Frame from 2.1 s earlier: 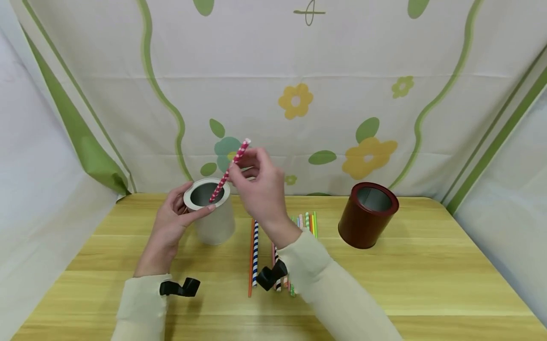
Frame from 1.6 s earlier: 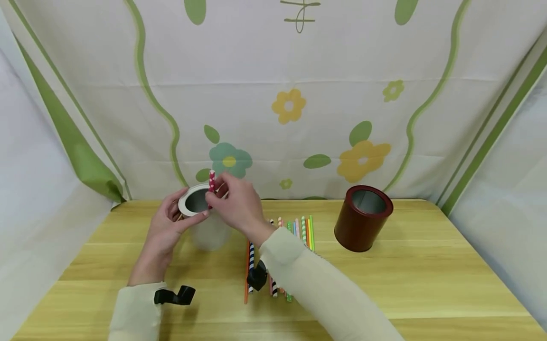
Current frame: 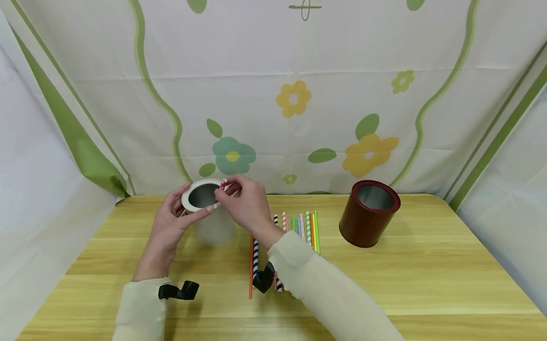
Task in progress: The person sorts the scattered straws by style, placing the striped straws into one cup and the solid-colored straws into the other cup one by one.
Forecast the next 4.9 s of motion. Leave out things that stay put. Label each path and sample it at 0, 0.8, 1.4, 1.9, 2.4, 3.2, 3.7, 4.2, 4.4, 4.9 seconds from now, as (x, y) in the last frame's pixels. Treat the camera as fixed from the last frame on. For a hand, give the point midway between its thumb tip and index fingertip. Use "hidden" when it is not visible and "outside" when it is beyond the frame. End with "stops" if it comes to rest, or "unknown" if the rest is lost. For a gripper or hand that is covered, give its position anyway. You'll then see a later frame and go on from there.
blue and white striped straw: (256, 251) (256, 251) (256, 251) (256, 251) (254, 249) (261, 252) (263, 252) (263, 252) (262, 250) (261, 237)
right hand: (217, 188) (245, 206) (257, 217) (256, 230) (253, 235) (257, 242) (258, 242) (258, 240) (258, 236) (263, 220)

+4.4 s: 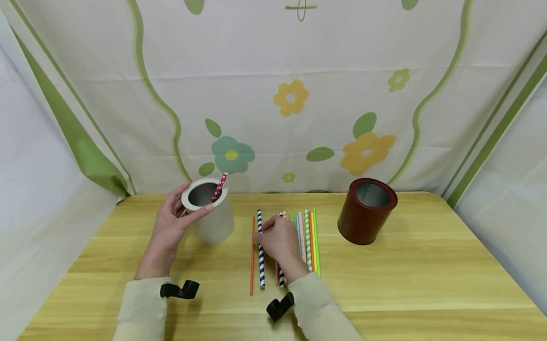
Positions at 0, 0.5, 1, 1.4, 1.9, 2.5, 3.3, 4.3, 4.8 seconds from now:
blue and white striped straw: (261, 248) (259, 235) (261, 226) (266, 217) (270, 211) (270, 197) (239, 172) (221, 182) (221, 182)
right hand: (257, 234) (261, 219) (265, 211) (271, 204) (277, 199) (280, 189) (246, 165) (223, 180) (221, 184)

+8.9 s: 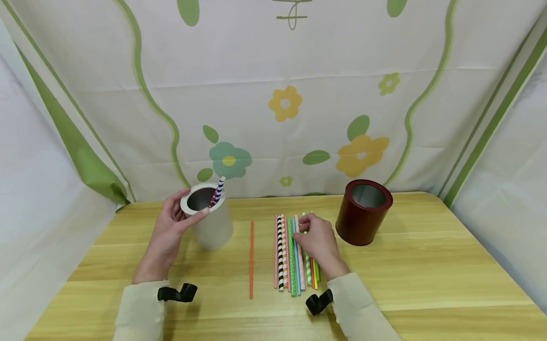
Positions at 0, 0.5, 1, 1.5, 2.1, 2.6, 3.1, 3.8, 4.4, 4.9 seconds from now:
pale pink straw: (300, 252) (300, 252) (301, 252) (303, 248) (291, 222) (265, 180) (245, 169) (226, 188) (223, 191) (222, 192)
right hand: (296, 231) (295, 230) (296, 230) (297, 224) (299, 200) (277, 167) (255, 160) (227, 186) (219, 194) (217, 197)

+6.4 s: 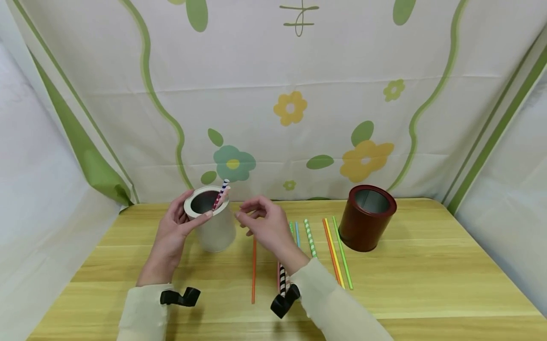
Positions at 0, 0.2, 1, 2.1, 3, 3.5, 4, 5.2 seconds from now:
green and white striped straw: (312, 247) (312, 247) (316, 255) (311, 252) (295, 208) (274, 185) (256, 177) (228, 187)
right hand: (237, 212) (254, 220) (309, 238) (311, 238) (299, 199) (282, 181) (263, 176) (228, 189)

